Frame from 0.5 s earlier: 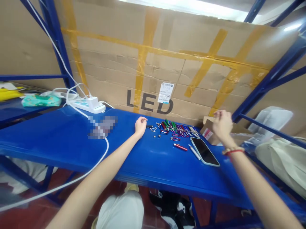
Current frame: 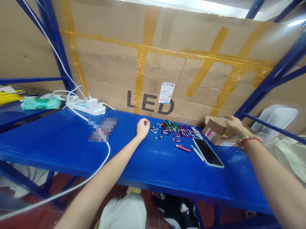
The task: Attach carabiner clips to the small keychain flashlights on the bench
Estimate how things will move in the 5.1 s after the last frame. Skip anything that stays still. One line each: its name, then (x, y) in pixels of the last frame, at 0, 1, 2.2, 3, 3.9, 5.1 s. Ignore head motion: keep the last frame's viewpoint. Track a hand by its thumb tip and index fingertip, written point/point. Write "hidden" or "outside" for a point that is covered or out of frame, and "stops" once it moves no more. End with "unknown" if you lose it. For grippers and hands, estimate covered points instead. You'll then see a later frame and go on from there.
black keychain flashlight: (146, 123) (155, 128) (159, 130) (145, 120) (155, 125) (159, 132)
left hand: (147, 123)/(150, 124) (161, 131)/(159, 127) (161, 134)/(163, 134) (147, 125)/(148, 123) (165, 130)/(155, 126) (166, 137)/(159, 137)
right hand: (227, 118)/(221, 118) (164, 131)/(165, 132) (165, 131)/(162, 131) (173, 126)/(170, 121) (164, 128)/(162, 129) (163, 131)/(161, 126)

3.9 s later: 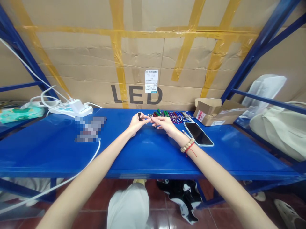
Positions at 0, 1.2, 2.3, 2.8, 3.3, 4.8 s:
black keychain flashlight: (140, 116) (146, 122) (139, 118) (136, 116) (136, 117) (143, 119)
left hand: (152, 119)/(142, 117) (155, 127)/(148, 128) (149, 118)/(141, 121) (144, 116)/(138, 119) (143, 116)/(137, 119) (150, 119)/(142, 123)
right hand: (151, 118)/(150, 119) (149, 121)/(147, 116) (164, 120)/(164, 121) (159, 122)/(160, 122) (166, 118)/(165, 118) (166, 125)/(163, 122)

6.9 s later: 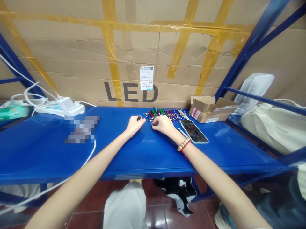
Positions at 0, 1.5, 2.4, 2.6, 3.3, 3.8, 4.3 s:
black keychain flashlight: (139, 118) (142, 121) (143, 122) (144, 124) (147, 129) (146, 125) (160, 108)
left hand: (146, 119)/(139, 123) (148, 123)/(140, 125) (144, 125)/(143, 129) (144, 126)/(144, 130) (147, 130)/(146, 134) (148, 127)/(149, 128) (149, 123)/(144, 112)
right hand: (153, 126)/(152, 125) (150, 125)/(150, 122) (146, 122)/(146, 121) (145, 123)/(145, 122) (147, 128)/(152, 136) (147, 121)/(151, 129) (164, 106)/(160, 109)

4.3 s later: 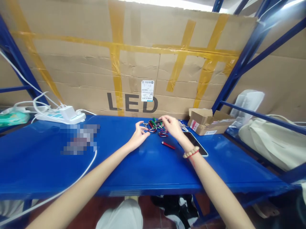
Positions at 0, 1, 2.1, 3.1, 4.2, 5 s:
red keychain flashlight: (168, 146) (168, 146) (168, 146) (168, 146) (169, 145) (161, 128)
left hand: (149, 134)/(144, 123) (143, 133)/(146, 130) (141, 129)/(142, 127) (139, 128)/(141, 127) (145, 135)/(144, 136) (154, 138)/(152, 132)
right hand: (164, 118)/(160, 120) (202, 120)/(215, 115) (154, 136)/(155, 137) (207, 114)/(211, 108) (164, 141)/(166, 139) (160, 130)/(160, 127)

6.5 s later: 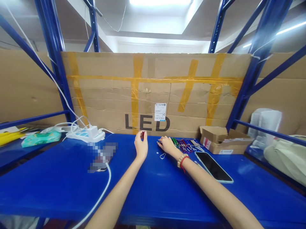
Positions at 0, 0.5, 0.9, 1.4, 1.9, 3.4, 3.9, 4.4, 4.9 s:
red keychain flashlight: (142, 135) (150, 140) (157, 148) stops
left hand: (146, 132)/(146, 132) (155, 138)/(156, 138) (163, 148)/(163, 147) (164, 148)/(163, 147) (161, 148)/(162, 147) (162, 144)/(157, 145) (163, 146)/(158, 146) (164, 149)/(163, 146) (161, 149)/(161, 146)
right hand: (159, 143)/(158, 144) (159, 147)/(157, 146) (164, 143)/(162, 141) (162, 144)/(162, 143) (163, 147)/(162, 147) (163, 150)/(163, 145) (165, 151)/(164, 151) (162, 151)/(163, 152) (162, 147)/(162, 148)

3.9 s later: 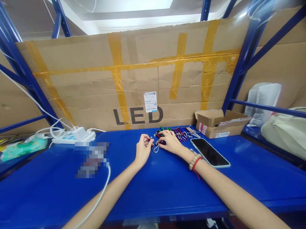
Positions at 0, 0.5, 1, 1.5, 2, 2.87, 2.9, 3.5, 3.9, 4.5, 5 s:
right hand: (158, 144)/(158, 144) (156, 144)/(157, 144) (154, 140)/(154, 141) (153, 145)/(151, 139) (153, 141)/(155, 135) (155, 145)/(156, 146) (155, 146)/(157, 146) (159, 146)/(159, 144) (159, 147)/(160, 147) (154, 140)/(154, 140) (168, 125)/(164, 125)

